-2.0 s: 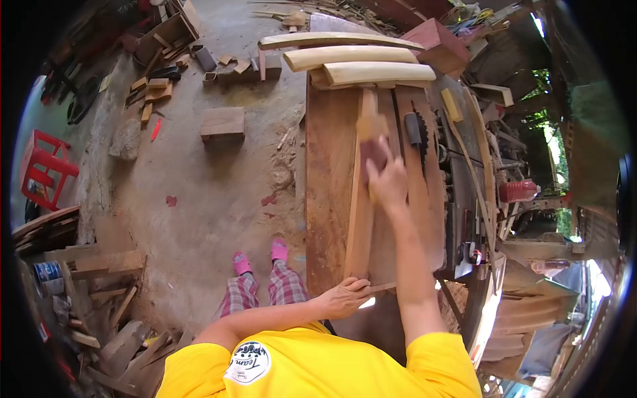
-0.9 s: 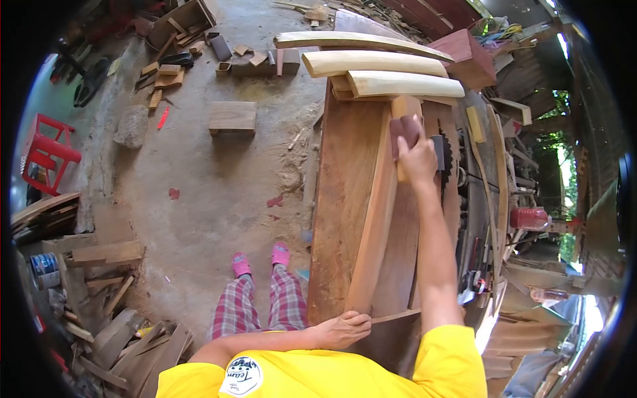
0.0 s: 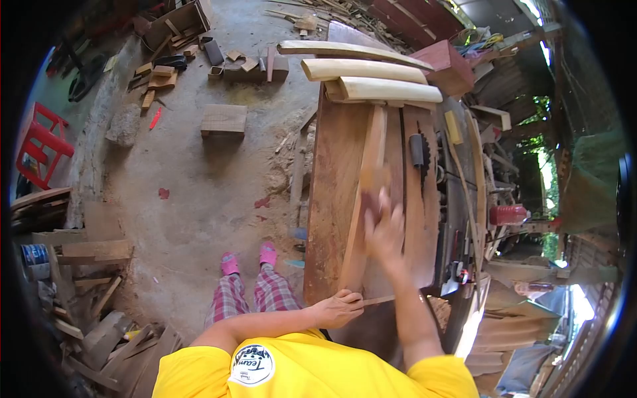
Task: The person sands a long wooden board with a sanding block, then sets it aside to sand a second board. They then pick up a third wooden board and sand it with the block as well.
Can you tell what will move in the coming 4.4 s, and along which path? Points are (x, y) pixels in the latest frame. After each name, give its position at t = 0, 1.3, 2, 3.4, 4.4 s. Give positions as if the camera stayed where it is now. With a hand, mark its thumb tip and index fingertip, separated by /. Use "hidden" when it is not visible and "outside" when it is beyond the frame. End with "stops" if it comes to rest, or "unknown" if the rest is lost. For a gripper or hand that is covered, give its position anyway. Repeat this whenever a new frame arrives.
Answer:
wooden sanding block with dark red sandpaper: (374, 202) (366, 229) (370, 243) (372, 224) (383, 166)
long reddish-brown wooden board: (362, 204) (366, 188) (370, 185) (360, 220) (363, 223)
left hand: (349, 318)/(359, 312) (348, 317)/(359, 312) (364, 313)/(368, 306) (355, 333)/(357, 330) (360, 331)/(360, 327)
right hand: (367, 215)/(383, 191) (359, 242)/(376, 218) (361, 258)/(377, 230) (368, 236)/(382, 210) (377, 175)/(392, 151)

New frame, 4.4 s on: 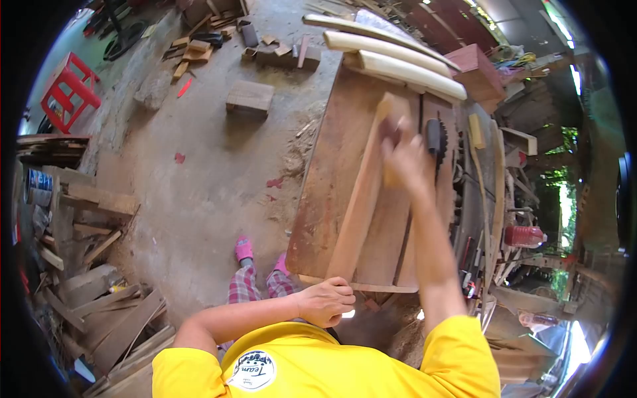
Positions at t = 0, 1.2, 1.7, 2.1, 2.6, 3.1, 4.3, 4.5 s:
wooden sanding block with dark red sandpaper: (393, 134) (392, 109) (369, 186) (371, 214) (375, 164) (381, 106) (380, 123) (381, 120)
long reddish-brown wooden board: (365, 191) (362, 186) (356, 178) (366, 173) (363, 178) (366, 182) (369, 189) (364, 187)
left hand: (341, 316)/(342, 312) (345, 315)/(345, 311) (353, 314)/(354, 303) (356, 318)/(364, 308) (354, 317)/(355, 310) stops
right hand: (385, 142)/(403, 119) (383, 114)/(401, 96) (356, 195)/(384, 165) (357, 228)/(377, 197) (364, 179)/(384, 148) (373, 114)/(391, 89) (371, 133)/(389, 105) (372, 130)/(391, 102)

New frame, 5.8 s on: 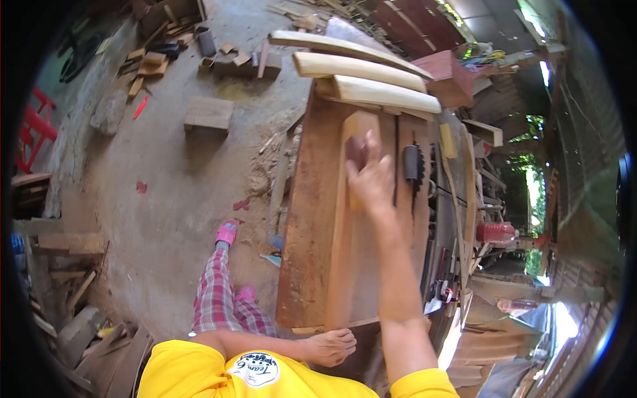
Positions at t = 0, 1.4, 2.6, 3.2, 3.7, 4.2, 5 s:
wooden sanding block with dark red sandpaper: (359, 152) (405, 277) (409, 275) (409, 274) (410, 275) (406, 276) (406, 280)
long reddish-brown wooden board: (343, 224) (362, 254) (355, 137) (364, 120) stops
pale notched wooden board: (387, 95) (387, 95) (387, 95) (390, 96) (394, 100) (351, 194) (353, 266)
left hand: (345, 358)/(346, 351) (336, 319)/(337, 300) (326, 148)/(342, 129) (368, 102)/(375, 84) (382, 96)/(382, 90) (324, 218)/(324, 209) (327, 334)/(327, 312)
right hand: (350, 163)/(371, 133) (392, 287)/(418, 270) (394, 284)/(422, 269) (392, 284)/(420, 270) (395, 284)/(423, 270) (394, 285)/(416, 271) (393, 286)/(415, 272)

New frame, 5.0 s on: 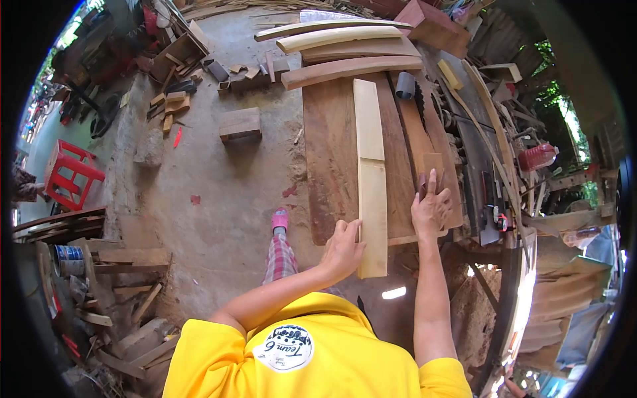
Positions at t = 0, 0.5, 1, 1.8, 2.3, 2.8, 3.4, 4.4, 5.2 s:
wooden sanding block with dark red sandpaper: (431, 181) (430, 180) (433, 179) (426, 188) (350, 100) (356, 133) (359, 142) (358, 105) (361, 151)
pale notched wooden board: (371, 174) (374, 170) (370, 169) (363, 178) (363, 175) (360, 167) (359, 170) (368, 185) (364, 186)
left hand: (361, 243)/(356, 219) (398, 215)/(392, 179) (384, 208)/(368, 175) (378, 253)/(379, 222) (386, 266)/(385, 257) (385, 245)/(393, 236) (386, 245)/(390, 237) (394, 264)/(395, 256) (394, 243)/(397, 232)
right hand: (422, 192)/(435, 169) (420, 192)/(433, 169) (422, 196)/(439, 171) (418, 195)/(435, 172) (350, 112)/(351, 82) (356, 154)/(351, 119) (358, 155)/(360, 123) (351, 116)/(359, 88) (355, 165)/(356, 131)

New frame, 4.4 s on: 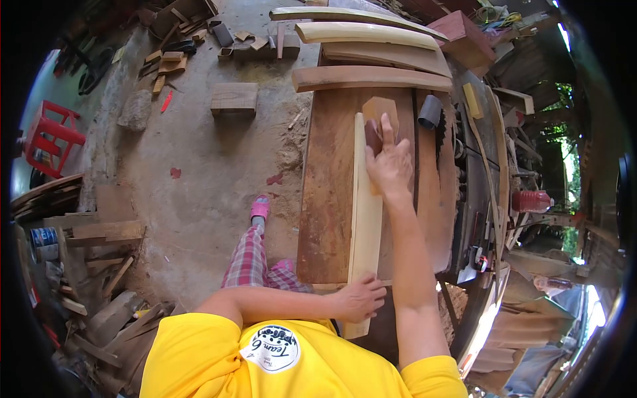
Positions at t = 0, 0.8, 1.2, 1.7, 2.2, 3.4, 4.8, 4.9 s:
wooden sanding block with dark red sandpaper: (379, 135) (370, 197) (369, 155) (371, 123) (373, 119) (363, 160) (381, 234) (386, 225)
pale notched wooden board: (365, 221) (360, 221) (364, 223) (367, 220) (368, 222) (366, 236) (364, 228) (366, 226)
left hand: (375, 311)/(377, 303) (380, 292)/(385, 282) (376, 296)/(379, 289) (375, 297)/(376, 290) (376, 295)/(374, 290) (374, 298)/(374, 293) (369, 300)/(377, 296) (367, 304)/(372, 302)
right hand: (368, 146)/(386, 115) (359, 208)/(371, 173) (361, 171)/(372, 134) (362, 137)/(376, 104) (365, 127)/(378, 99) (361, 172)/(360, 139) (373, 245)/(388, 214) (376, 238)/(398, 205)

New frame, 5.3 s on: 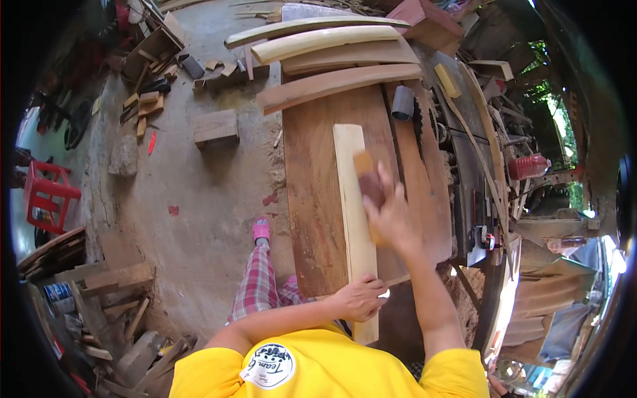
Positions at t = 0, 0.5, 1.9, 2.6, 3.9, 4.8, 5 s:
wooden sanding block with dark red sandpaper: (371, 189) (367, 143) (358, 141) (339, 121) (356, 181) (354, 157) (359, 150)
right hand: (366, 201)/(382, 165) (360, 155)/(376, 120) (350, 152)/(364, 116) (334, 133)/(339, 102) (352, 196)/(360, 160) (349, 167)/(357, 131) (351, 161)/(365, 126)

